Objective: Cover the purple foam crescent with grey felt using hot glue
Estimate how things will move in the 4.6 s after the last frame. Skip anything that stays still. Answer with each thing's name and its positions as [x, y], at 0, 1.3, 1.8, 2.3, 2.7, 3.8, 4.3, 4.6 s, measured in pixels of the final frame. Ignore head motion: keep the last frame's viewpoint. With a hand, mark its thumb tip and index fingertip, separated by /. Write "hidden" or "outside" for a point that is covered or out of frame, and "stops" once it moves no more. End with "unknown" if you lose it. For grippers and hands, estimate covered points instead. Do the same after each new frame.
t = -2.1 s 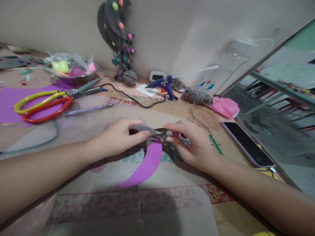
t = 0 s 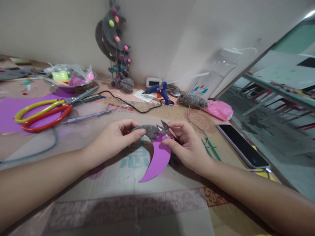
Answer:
purple foam crescent partly wrapped in grey yarn: [161, 147] [148, 157] [149, 159] [148, 159] [148, 159] [148, 159] [146, 158] [145, 159]
small pink thread snips: [169, 132] [158, 145] [159, 148] [161, 149] [159, 147] [160, 146] [157, 148] [156, 149]
left hand: [147, 131]/[141, 136] [144, 131]/[139, 139] [145, 132]/[138, 141] stops
right hand: [163, 141]/[167, 129] [162, 148]/[155, 141] [162, 150]/[155, 144] [165, 152]/[158, 143] [162, 150]/[156, 143] [165, 149]/[158, 142] [161, 150]/[155, 145] [160, 148]/[155, 146]

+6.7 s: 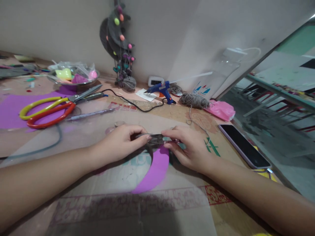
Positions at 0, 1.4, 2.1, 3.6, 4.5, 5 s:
purple foam crescent partly wrapped in grey yarn: [160, 156] [161, 153] [156, 148] [153, 153] [152, 155] [153, 156]
small pink thread snips: [165, 139] [176, 134] [174, 142] [165, 141] [162, 145] [168, 143]
right hand: [166, 145]/[162, 136] [163, 140]/[164, 127] [161, 143]/[163, 148] [167, 145]/[162, 136] [165, 148]/[160, 139] [169, 151]/[163, 135]

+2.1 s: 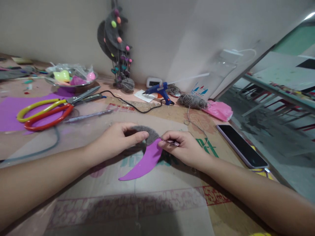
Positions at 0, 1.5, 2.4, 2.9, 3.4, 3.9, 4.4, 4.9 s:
purple foam crescent partly wrapped in grey yarn: [154, 149] [150, 154] [149, 156] stops
small pink thread snips: [172, 143] [163, 143] [159, 146] [165, 144] [161, 145] stops
left hand: [149, 134]/[146, 139] [146, 137]/[144, 143] [146, 139]/[141, 147] [147, 139]/[146, 145] stops
right hand: [158, 144]/[161, 149] [164, 146]/[159, 137] [162, 149]/[158, 141] [166, 152]/[161, 137] [161, 150]/[159, 140] stops

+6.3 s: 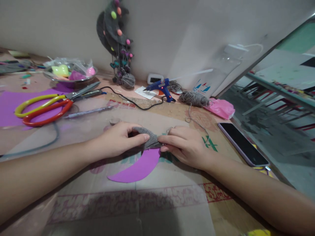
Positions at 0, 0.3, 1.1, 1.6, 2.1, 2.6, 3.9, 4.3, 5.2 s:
purple foam crescent partly wrapped in grey yarn: [151, 155] [152, 153] [151, 156] [152, 154] [151, 147] [152, 140] [156, 136] [151, 144] [154, 149]
small pink thread snips: [159, 145] [166, 139] [161, 144] [167, 140] [168, 146] [169, 140] [173, 138] [167, 146] [171, 135]
left hand: [149, 136]/[144, 144] [149, 134]/[147, 142] [149, 135]/[148, 143] [150, 135]/[148, 142] [149, 129]/[145, 136] [142, 119]/[141, 107] [140, 117]/[141, 109] [148, 127]/[143, 131] [151, 130]/[147, 137]
right hand: [161, 149]/[158, 142] [165, 143]/[161, 136] [160, 151]/[158, 140] [165, 145]/[162, 137] [160, 160]/[164, 140] [163, 143]/[161, 144] [163, 139]/[165, 143] [160, 145]/[162, 148] [158, 134]/[158, 139]

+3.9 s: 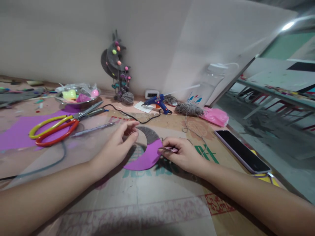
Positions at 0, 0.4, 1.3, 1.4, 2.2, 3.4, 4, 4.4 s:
purple foam crescent partly wrapped in grey yarn: [154, 148] [150, 156] [152, 161] [152, 160] [146, 160] [147, 157] stops
small pink thread snips: [170, 149] [165, 157] [168, 147] [168, 145] [160, 143] [169, 147] [166, 145] [166, 144]
left hand: [138, 132]/[139, 124] [146, 140]/[142, 145] [149, 144]/[146, 149] [149, 146]/[147, 151] [144, 143]/[140, 150] stops
right hand: [160, 151]/[163, 154] [159, 156]/[161, 160] [155, 146]/[156, 151] [155, 146]/[156, 151] [161, 145]/[156, 139] [158, 148]/[155, 151] stops

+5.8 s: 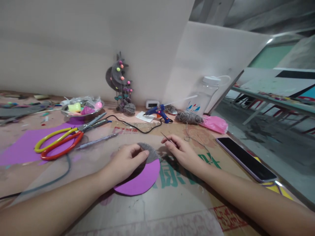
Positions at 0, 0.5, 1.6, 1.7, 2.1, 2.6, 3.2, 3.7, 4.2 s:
purple foam crescent partly wrapped in grey yarn: [152, 168] [151, 169] [154, 158] [152, 158] [145, 145] [152, 150] [157, 144] [157, 148] [153, 148]
small pink thread snips: [170, 141] [174, 146] [180, 140] [177, 142] [165, 144] [151, 176] [155, 181] stops
blue hot glue gun: [157, 111] [157, 111] [157, 111] [157, 111] [157, 111] [157, 111] [157, 111] [158, 112] [180, 114]
left hand: [149, 150]/[142, 160] [147, 154]/[142, 162] [149, 142]/[143, 156] [147, 141]/[141, 154] [138, 128]/[134, 139] [142, 141]/[137, 152] [143, 143]/[138, 150] [145, 146]/[140, 152] [141, 141]/[136, 147]
right hand: [165, 142]/[163, 143] [167, 142]/[165, 146] [170, 143]/[171, 143] [166, 144]/[163, 142] [156, 145]/[156, 147] [157, 163]/[158, 165] [169, 145]/[168, 146] [157, 116]/[159, 115] [173, 123]/[168, 122]

